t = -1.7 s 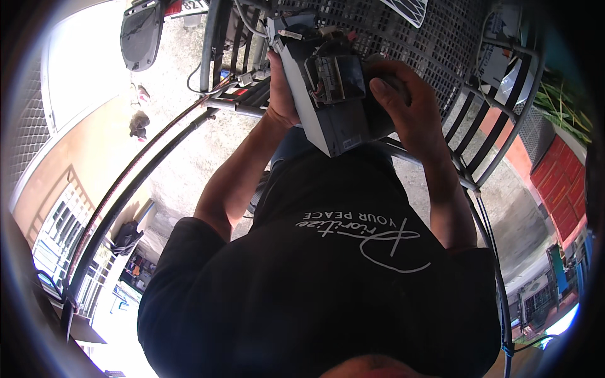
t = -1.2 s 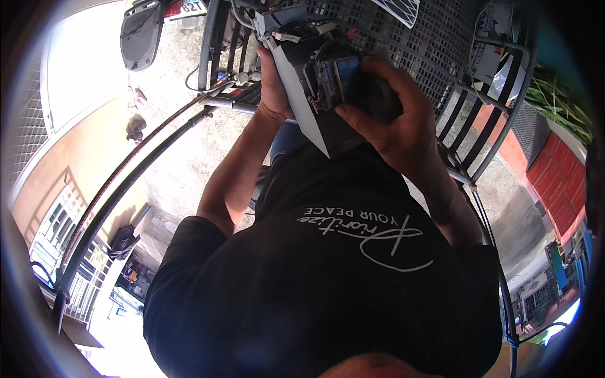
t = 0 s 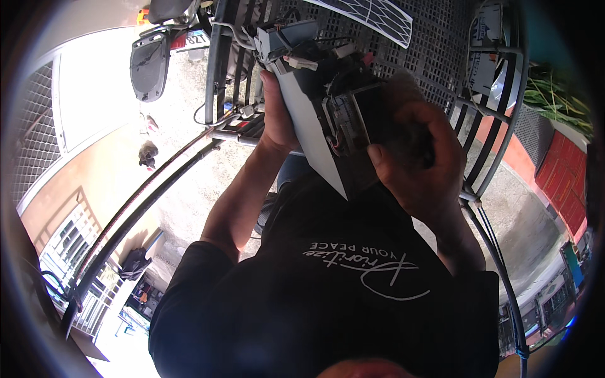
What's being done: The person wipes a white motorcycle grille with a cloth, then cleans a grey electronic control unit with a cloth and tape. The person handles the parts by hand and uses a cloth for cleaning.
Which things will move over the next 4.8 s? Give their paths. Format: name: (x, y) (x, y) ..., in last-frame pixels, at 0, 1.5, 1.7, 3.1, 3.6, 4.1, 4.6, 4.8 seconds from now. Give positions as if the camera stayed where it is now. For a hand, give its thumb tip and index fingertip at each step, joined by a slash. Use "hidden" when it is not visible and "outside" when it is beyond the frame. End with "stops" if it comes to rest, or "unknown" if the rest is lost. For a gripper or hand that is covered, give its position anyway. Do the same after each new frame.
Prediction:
grey electronic control unit: (323, 99) (292, 120) (291, 77) (339, 76) (330, 80) (338, 97) (338, 103) (342, 106)
grey cleaning cloth: (408, 128) (420, 103) (422, 139) (398, 85) (448, 77) (385, 88) (417, 84) (403, 100)
left hand: (252, 71)/(327, 51) (231, 104)/(270, 71) (289, 95)/(277, 70) (320, 82)/(315, 53) (298, 68)/(308, 60) (309, 92)/(315, 76) (314, 92)/(319, 83) (319, 93)/(325, 87)
right hand: (378, 146)/(399, 103) (428, 153)/(420, 121) (452, 113)/(450, 96) (384, 88)/(385, 64) (465, 66)/(455, 45) (394, 78)/(384, 62) (407, 74)/(400, 47) (382, 92)/(372, 57)

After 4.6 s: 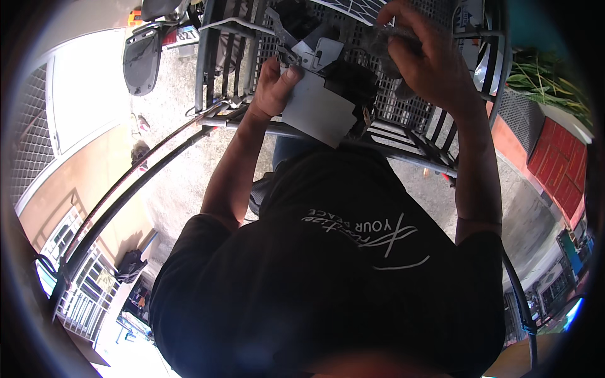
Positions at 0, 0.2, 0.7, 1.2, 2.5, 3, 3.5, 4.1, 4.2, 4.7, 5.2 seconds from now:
grey electronic control unit: (320, 80) (323, 83) (324, 88) (282, 83) (235, 120) (232, 97) (263, 120) (285, 133) (287, 122) (299, 123) (292, 126)
grey cleaning cloth: (389, 52) (374, 62) (394, 57) (393, 76) hidden (257, 87) (363, 127) (284, 101) (309, 93) (273, 71) (395, 64)
left hand: (296, 70)/(302, 65) (300, 70)/(307, 68) (300, 75)/(308, 66) (224, 65)/(261, 46) (195, 118)/(218, 95) (206, 114)/(231, 95) (220, 105)/(247, 86) (222, 106)/(269, 79) (226, 103)/(268, 80) (242, 111)/(277, 80) (239, 119)/(273, 84)
right hand: (379, 44)/(371, 20) (354, 57)/(342, 26) (399, 16)/(395, 4) (402, 31)/(394, 23) (150, 83)/(146, 80) (217, 119)/(206, 116) (316, 179)/(299, 174) (296, 130)/(279, 120) (320, 116)/(306, 105) (277, 59)/(262, 54) (298, 16)/(292, 10)

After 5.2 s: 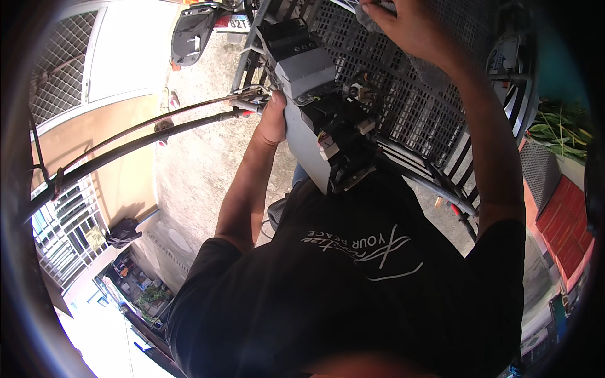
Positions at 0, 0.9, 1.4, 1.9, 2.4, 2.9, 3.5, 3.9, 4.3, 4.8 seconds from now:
grey electronic control unit: (321, 113) (299, 95) (309, 111) (303, 94) (305, 100) (291, 88) (309, 99) (316, 100) (314, 109) (304, 114)
grey cleaning cloth: (430, 61) (357, 42) (307, 76) (330, 72) (344, 63) (379, 138) (380, 125) (380, 109) (389, 115) (387, 124)
left hand: (273, 89)/(312, 73) (244, 65)/(299, 52) (250, 66)/(303, 48) (243, 66)/(293, 43) (256, 71)/(304, 59) (252, 72)/(294, 59) (251, 63)/(320, 43) (262, 61)/(327, 45) (243, 67)/(311, 44) unknown
right hand: (349, 3)/outside (357, 47)/(353, 30) (335, 102)/(325, 91) (353, 85)/(356, 72) (358, 95)/(351, 76) (336, 145)/(340, 89) (342, 122)/(333, 61) (349, 112)/(320, 50) (360, 130)/(335, 77) (356, 129)/(330, 89)

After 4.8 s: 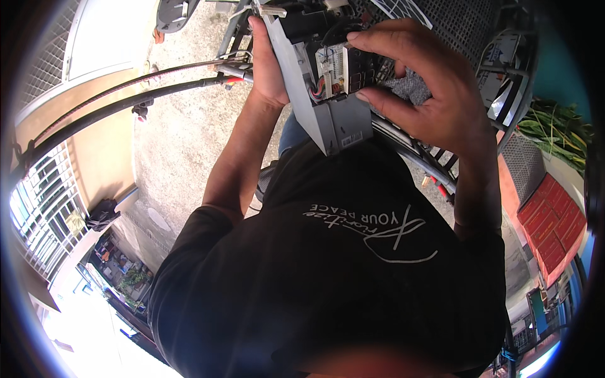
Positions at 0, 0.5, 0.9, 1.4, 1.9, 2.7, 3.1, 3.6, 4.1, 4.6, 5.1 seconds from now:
grey electronic control unit: (317, 68) (323, 71) (326, 70) (325, 71) (326, 70) (323, 77) (328, 89) (318, 74) (311, 67) (320, 65) (313, 57)
grey cleaning cloth: (406, 87) (399, 79) (401, 82) (402, 82) (400, 79) (391, 120) (390, 142) (386, 122) (389, 104) (380, 99) (381, 113)
right hand: (370, 91)/(352, 42) (368, 95)/(349, 44) (371, 90)/(347, 37) (367, 91)/(353, 37) (370, 89)/(358, 43) (361, 101)/(368, 50) (359, 109)/(363, 51) (356, 103)/(388, 61) (358, 95)/(380, 67) (349, 85)/(366, 50) (337, 102)/(380, 63)

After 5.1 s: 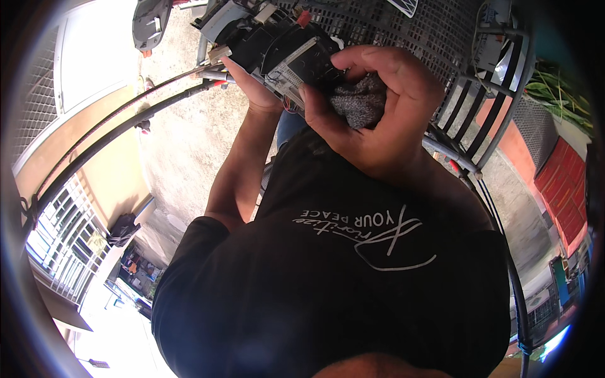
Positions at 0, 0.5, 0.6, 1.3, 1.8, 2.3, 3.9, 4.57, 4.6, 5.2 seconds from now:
grey electronic control unit: (269, 55) (263, 52) (265, 52) (268, 51) (256, 52) (265, 50) (249, 78) (250, 75) (253, 75) (294, 87)
grey cleaning cloth: (359, 102) (344, 103) (346, 102) (349, 95) (348, 98) (349, 93) (341, 119) (338, 142) (338, 143) (370, 125)
right hand: (311, 96)/(345, 45) (299, 100)/(319, 62) (300, 100)/(326, 58) (304, 90)/(344, 46) (304, 90)/(328, 40) (315, 87)/(318, 40) (300, 129)/(321, 59) (305, 119)/(323, 58) (307, 115)/(325, 55) (334, 103)/(337, 56)

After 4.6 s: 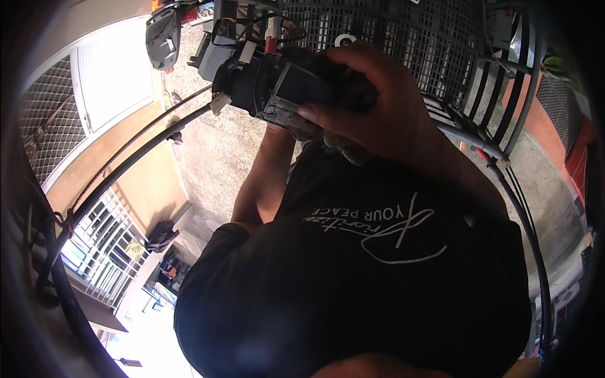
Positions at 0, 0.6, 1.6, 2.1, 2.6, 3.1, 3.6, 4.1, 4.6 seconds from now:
grey electronic control unit: (263, 85) (306, 91) (338, 107) (335, 106) (334, 107) (339, 113) (343, 114) (341, 121) (345, 126)
grey cleaning cloth: (348, 142) (382, 119) (385, 93) (382, 100) (381, 107) (382, 107) (381, 110) (378, 110) (380, 114)
left hand: (278, 68)/(303, 45) (257, 104)/(297, 98) (327, 102)/(325, 76) (321, 110)/(326, 80) (334, 108)/(330, 81) (334, 113)/(346, 98) (337, 117)/(350, 99) (332, 115)/(330, 90) (331, 118)/(336, 105)
right hand: (315, 118)/(323, 57) (342, 102)/(340, 55) (342, 92)/(334, 69) (357, 99)/(344, 78) (352, 106)/(347, 81) (356, 111)/(348, 90) (356, 115)/(346, 91) (353, 110)/(345, 95) (359, 119)/(348, 103)

